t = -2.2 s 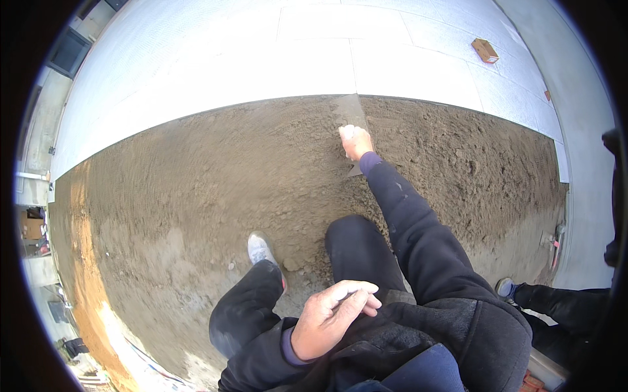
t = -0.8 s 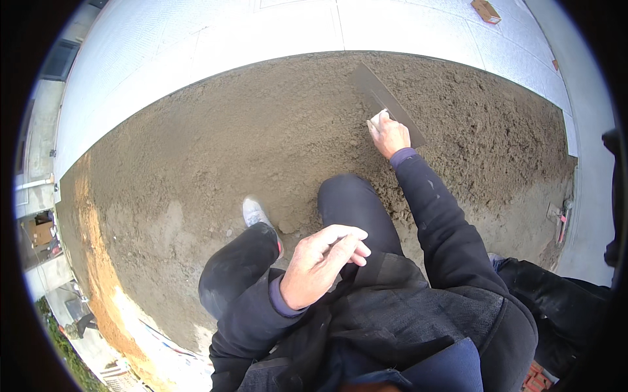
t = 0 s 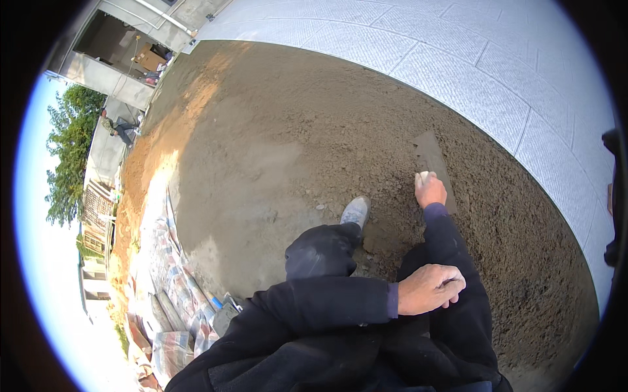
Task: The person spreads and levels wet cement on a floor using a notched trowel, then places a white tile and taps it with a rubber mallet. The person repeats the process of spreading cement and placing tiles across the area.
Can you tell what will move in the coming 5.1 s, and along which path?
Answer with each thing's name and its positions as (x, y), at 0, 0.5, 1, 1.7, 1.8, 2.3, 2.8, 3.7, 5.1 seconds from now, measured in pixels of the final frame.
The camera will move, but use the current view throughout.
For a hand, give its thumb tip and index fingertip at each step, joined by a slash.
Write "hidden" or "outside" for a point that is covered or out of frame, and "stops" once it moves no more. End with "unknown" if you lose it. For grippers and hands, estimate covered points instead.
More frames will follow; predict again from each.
large notched trowel with white handle: (433, 172) (537, 280) (533, 279) (542, 280) (524, 260) (540, 278) (557, 300) (540, 241) (547, 262)
left hand: (462, 285)/(459, 292) (452, 260)/(447, 265) (464, 256)/(467, 253) (498, 253)/(496, 262) (490, 284)/(485, 293) (475, 300)/(471, 305) (481, 302)/(478, 308) (485, 297)/(481, 303) (488, 302)/(485, 310)
right hand: (418, 176)/(429, 182) (536, 272)/(535, 279) (519, 274)/(521, 282) (519, 284)/(523, 293) (501, 265)/(504, 275) (526, 271)/(524, 281) (553, 285)/(549, 294) (555, 235)/(542, 240) (560, 252)/(551, 256)

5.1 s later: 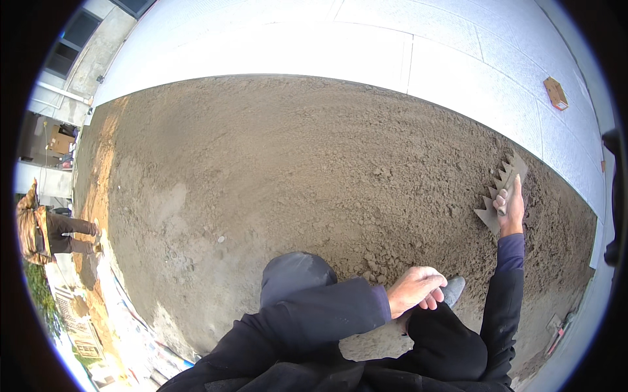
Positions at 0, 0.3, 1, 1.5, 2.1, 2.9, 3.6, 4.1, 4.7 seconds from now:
large notched trowel with white handle: (504, 193) (427, 163) (510, 228) (522, 200) (531, 210) (522, 232) (548, 268) (564, 258) hidden
left hand: (443, 277)/(444, 285) (445, 277)/(446, 283) (445, 281)/(444, 287) (443, 271)/(443, 277) (444, 271)/(444, 277) (445, 287)/(445, 294) (439, 278)/(438, 286) (448, 256)/(447, 262) (516, 260)/(510, 265)
right hand: (516, 174)/(507, 184) (435, 151)/(434, 170) (514, 226)/(504, 242) (537, 190)/(525, 201) (533, 198)/(526, 215) (505, 242)/(512, 252) (545, 265)/(537, 273) (562, 253)/(557, 265) (552, 232)/(549, 234)

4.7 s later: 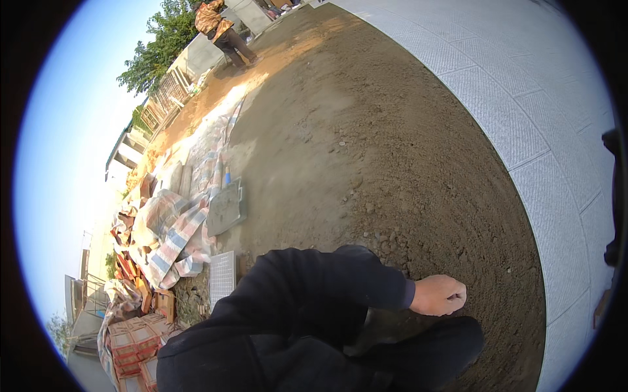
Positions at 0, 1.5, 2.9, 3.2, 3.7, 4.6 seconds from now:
large notched trowel with white handle: hidden (512, 366) (506, 386) outside outside outside
left hand: (459, 305)/(452, 307) outside outside/(416, 388) outside outside/(406, 387) outside
right hand: outside (510, 356)/(500, 359) (513, 373)/(502, 374) outside outside outside

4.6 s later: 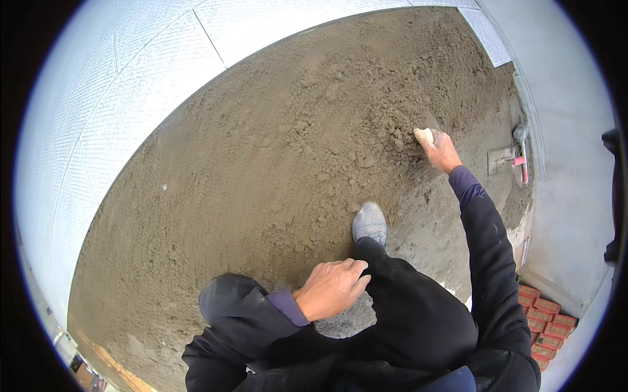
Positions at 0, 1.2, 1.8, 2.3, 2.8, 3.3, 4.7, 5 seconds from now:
large notched trowel with white handle: (430, 134) (305, 181) (245, 215) (213, 226) (390, 110) (210, 173) (442, 122) (446, 198)
left hand: (366, 281)/(362, 268) (362, 300)/(359, 296) (363, 312)/(361, 309) (357, 311)/(357, 304) (356, 317)/(355, 314) (339, 298)/(339, 293) (351, 310)/(349, 299) (353, 321)/(353, 307)
right hand: (416, 132)/(427, 141) (325, 163)/(326, 191) (249, 199)/(264, 221) (213, 260)/(224, 242) (372, 118)/(381, 124) (193, 207)/(202, 201) (413, 129)/(418, 134) (426, 196)/(431, 203)

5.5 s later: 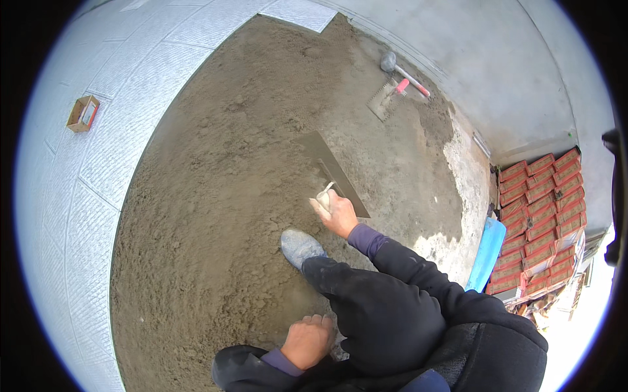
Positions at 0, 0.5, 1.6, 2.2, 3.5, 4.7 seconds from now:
large notched trowel with white handle: (331, 179) (277, 248) (269, 243) (241, 183) (308, 77) (215, 156)
left hand: (330, 333)/(326, 327) (325, 325)/(320, 315) (332, 332)/(333, 323) (326, 325)/(326, 317) (319, 324)/(316, 314) (310, 320)/(307, 304)
right hand: (312, 203)/(325, 201) (288, 267)/(291, 259) (284, 270)/(285, 258) (247, 211)/(255, 197) (294, 84)/(311, 86) (221, 126)/(223, 150)

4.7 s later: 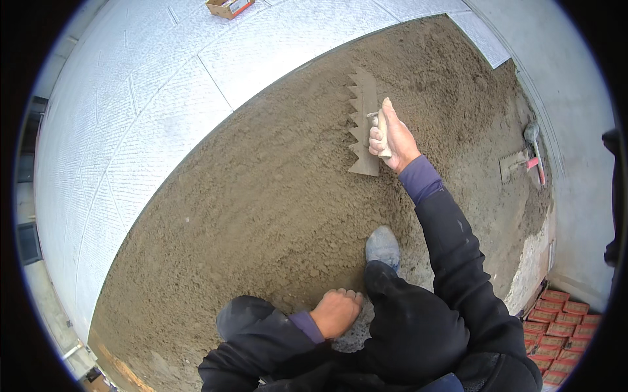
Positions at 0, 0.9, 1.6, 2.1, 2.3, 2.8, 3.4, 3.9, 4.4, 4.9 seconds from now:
large notched trowel with white handle: (367, 122) (377, 148) (320, 202) (320, 210) (317, 213) (317, 216) (314, 233) (420, 144) (458, 101) (465, 65)
left hand: (347, 313)/(355, 299) (348, 314)/(352, 304) (352, 325)/(357, 315) (350, 325)/(355, 317) (350, 324)/(354, 317) (349, 324)/(354, 317) (373, 348)/(381, 345) (376, 320)/(369, 313) (352, 267)/(343, 262) (400, 238)/(384, 225)
right hand: (389, 99)/(378, 122) (377, 145)/(396, 163) (326, 205)/(337, 226) (321, 216)/(335, 236) (318, 218)/(334, 238) (318, 222)/(331, 239) (310, 251)/(321, 258) (403, 167)/(416, 168) (452, 111)/(458, 115) (459, 73)/(468, 79)

